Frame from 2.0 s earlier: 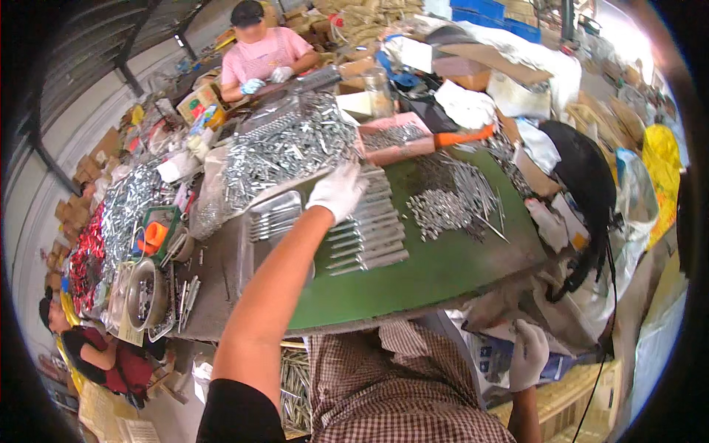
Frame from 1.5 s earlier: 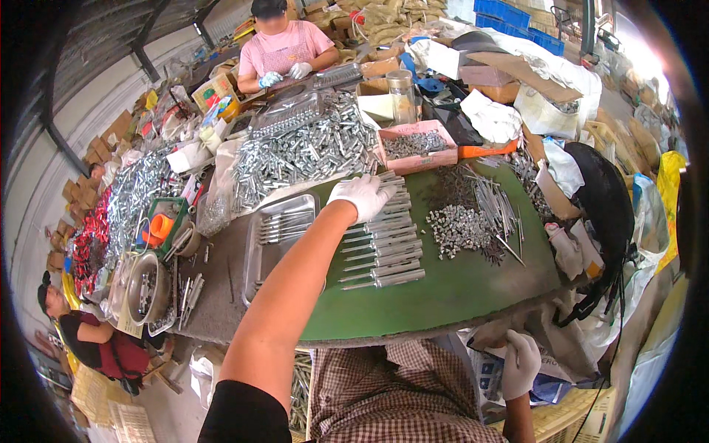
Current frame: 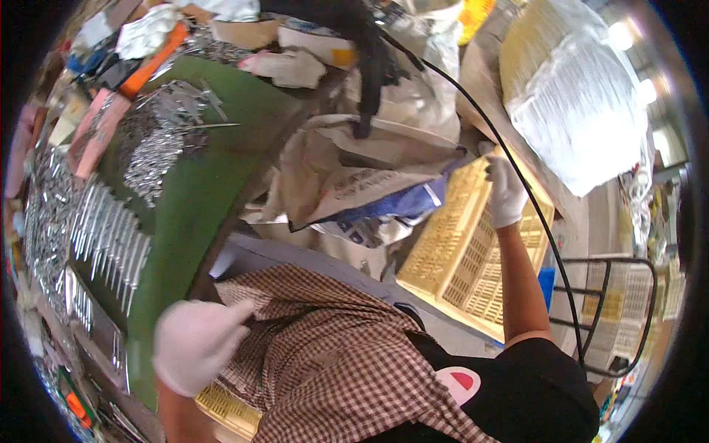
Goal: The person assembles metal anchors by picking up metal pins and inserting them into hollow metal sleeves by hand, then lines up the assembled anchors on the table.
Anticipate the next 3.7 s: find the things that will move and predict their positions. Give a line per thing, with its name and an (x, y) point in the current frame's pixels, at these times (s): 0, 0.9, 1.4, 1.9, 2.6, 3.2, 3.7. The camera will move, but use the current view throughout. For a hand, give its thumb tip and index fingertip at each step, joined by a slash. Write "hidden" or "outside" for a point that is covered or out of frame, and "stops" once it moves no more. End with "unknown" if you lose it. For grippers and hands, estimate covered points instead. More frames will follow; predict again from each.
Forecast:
bunch of hollow metal sleeves: hidden hidden hidden (373, 218) hidden hidden (333, 309)
left hand: (220, 329)/(221, 310) (262, 301)/(251, 271) (277, 306)/(271, 279) (376, 227)/(370, 204) (362, 219)/(347, 207) (283, 188)/(272, 181) (333, 266)/(346, 248)
right hand: (486, 164)/(481, 160) (422, 277)/(419, 266) (449, 271)/(448, 266) (372, 239)/(375, 212) (381, 210)/(371, 205) (400, 238)/(390, 228) (349, 310)/(335, 309)

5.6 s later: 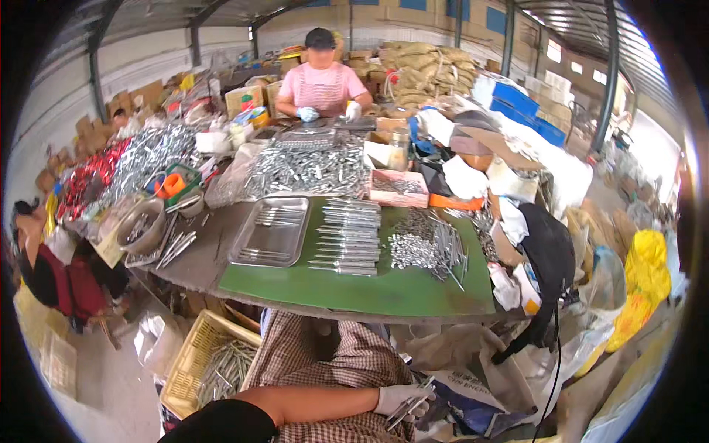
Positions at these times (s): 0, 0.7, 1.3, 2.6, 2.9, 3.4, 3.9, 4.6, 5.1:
bunch of hollow metal sleeves: (410, 404) (415, 407) (406, 380) (411, 363) (403, 391) (398, 384) (394, 383) (394, 383) (400, 383)
small pinkish-white rag: (504, 286) (504, 286) (504, 286) (504, 286) (504, 286) (498, 262) (401, 285) (406, 289) (499, 266)
left hand: (430, 388)/(432, 397) (435, 389)/(437, 407) (413, 376)/(425, 362) (430, 377)/(442, 363) (419, 389)/(431, 382) (410, 376)/(418, 369) (407, 376)/(414, 371) (407, 378)/(415, 372) (412, 379)/(424, 371)
right hand: (476, 400)/(483, 395) (436, 430)/(443, 407) (435, 357)/(441, 345) (411, 354)/(422, 327) (414, 357)/(422, 349) (497, 268)/(495, 255) (408, 294)/(404, 286) (403, 290)/(415, 293) (506, 275)/(508, 258)

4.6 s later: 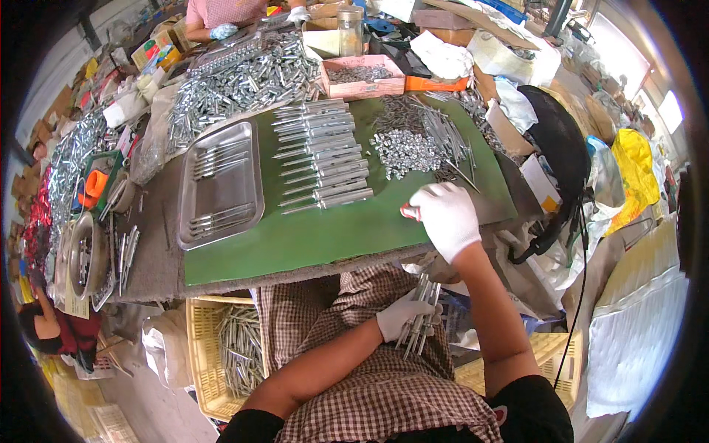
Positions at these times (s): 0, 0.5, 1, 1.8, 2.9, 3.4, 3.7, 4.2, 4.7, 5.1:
bunch of hollow metal sleeves: (419, 316) (426, 316) (435, 195) (287, 240) (287, 233) (283, 243) (284, 244) (284, 253) (285, 249) (285, 246)
small pinkish-white rag: (412, 209) (514, 166) (502, 170) hidden hidden hidden hidden hidden hidden hidden
metal pin with thick head: hidden hidden hidden hidden (222, 195) (220, 140) (233, 166) (238, 198) hidden hidden
left hand: (432, 308)/(436, 296) (440, 311)/(447, 295) (443, 208)/(431, 180) (292, 251)/(255, 222) (294, 247)/(262, 220) (291, 253)/(253, 228) (295, 258)/(257, 230) (287, 259)/(251, 231) (290, 258)/(253, 229) (296, 258)/(253, 229)
right hand: (408, 211)/(423, 210) (522, 176)/(523, 157) (418, 206)/(417, 177) (220, 200)/(215, 187) (233, 194)/(221, 183) (225, 147)/(206, 125) (240, 189)/(220, 170) (245, 216)/(225, 203) (226, 175)/(225, 164) (219, 163)/(223, 155)

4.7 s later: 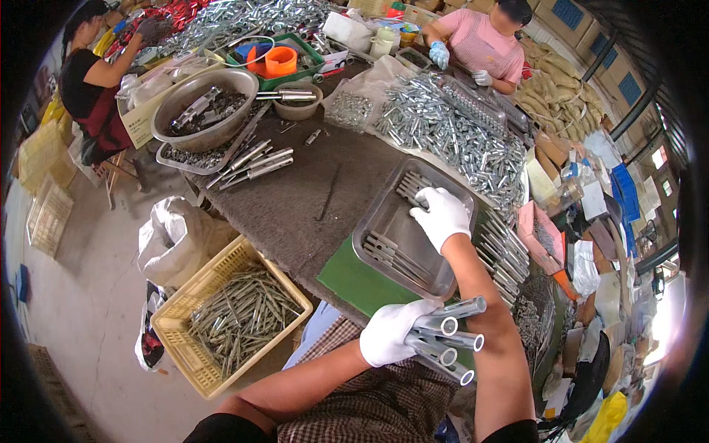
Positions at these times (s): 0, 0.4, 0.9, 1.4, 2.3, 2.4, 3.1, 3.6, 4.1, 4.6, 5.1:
bunch of hollow metal sleeves: (443, 337) (443, 333) (431, 319) (432, 321) (436, 319) (435, 318) (438, 324) (445, 319) (437, 311) (433, 310) (445, 323)
metal pin with thick head: hidden (428, 194) (551, 299) (510, 313) (484, 317) (491, 312) hidden hidden hidden hidden hidden
metal pin with thick head: hidden hidden hidden hidden hidden hidden hidden hidden (404, 223) (548, 307) (499, 291)
left hand: (431, 340)/(438, 303) (433, 343)/(436, 301) (428, 327)/(424, 286) (429, 328)/(424, 285) (435, 330)/(427, 292) (436, 329)/(426, 291) (433, 331)/(428, 288) (438, 329)/(435, 290) (430, 326)/(427, 285) (436, 321)/(424, 283) (438, 329)/(437, 292)
right hand: (417, 210)/(422, 200) (426, 200)/(432, 196) (570, 296)/(599, 237) (491, 324)/(533, 281) (482, 332)/(491, 303) (483, 324)/(491, 286) (467, 250)/(464, 235) (404, 236)/(399, 220) (415, 234)/(409, 209) (553, 313)/(600, 256) (483, 303)/(515, 254)

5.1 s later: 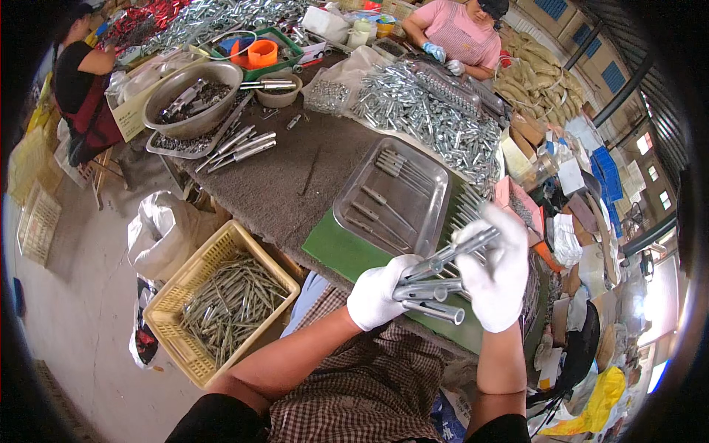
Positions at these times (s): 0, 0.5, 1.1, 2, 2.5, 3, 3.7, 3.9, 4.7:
bunch of hollow metal sleeves: (427, 288) (428, 288) (428, 288) (425, 289) (421, 276) (423, 276) (421, 284) (424, 277) (418, 268)
metal pin with thick head: (385, 205) (385, 205) (385, 205) (374, 200) (478, 198) (467, 258) (455, 276) hidden hidden
metal pin with thick head: (376, 220) (376, 220) (376, 220) (376, 220) (376, 220) (376, 220) (376, 220) (376, 220) (479, 200)
left hand: (420, 295)/(415, 258) (421, 295)/(418, 257) (421, 295)/(419, 257) (416, 295)/(414, 257) (417, 288)/(404, 253) (421, 289)/(410, 250) (418, 291)/(411, 251) (419, 291)/(409, 253) (418, 284)/(403, 245)
right hand: (458, 256)/(481, 206) (455, 258)/(473, 223) (454, 256)/(461, 227) (378, 205)/(382, 196) (498, 178)/(499, 154) (451, 268)/(460, 241) (439, 293)/(439, 256) (486, 199)/(471, 184) (494, 187)/(514, 159)

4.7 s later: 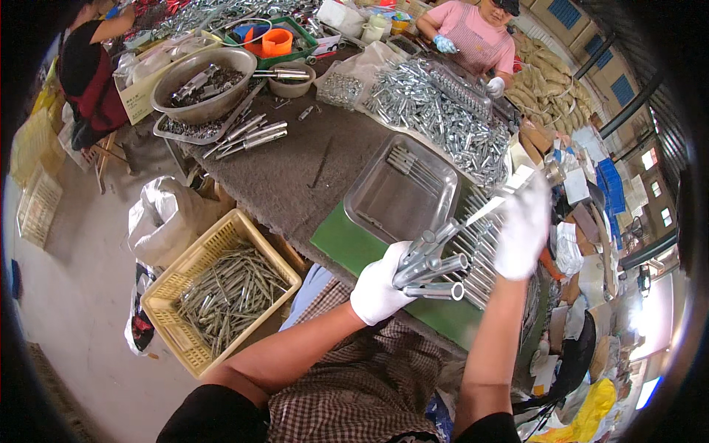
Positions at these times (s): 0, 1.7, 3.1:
bunch of hollow metal sleeves: (427, 268) (414, 260) (512, 242)
left hand: (425, 284)/(413, 244) (422, 283)/(405, 251) (493, 258)/(510, 246)
right hand: (507, 192)/(528, 165) (456, 300)/(492, 258) (525, 260)/(527, 250)

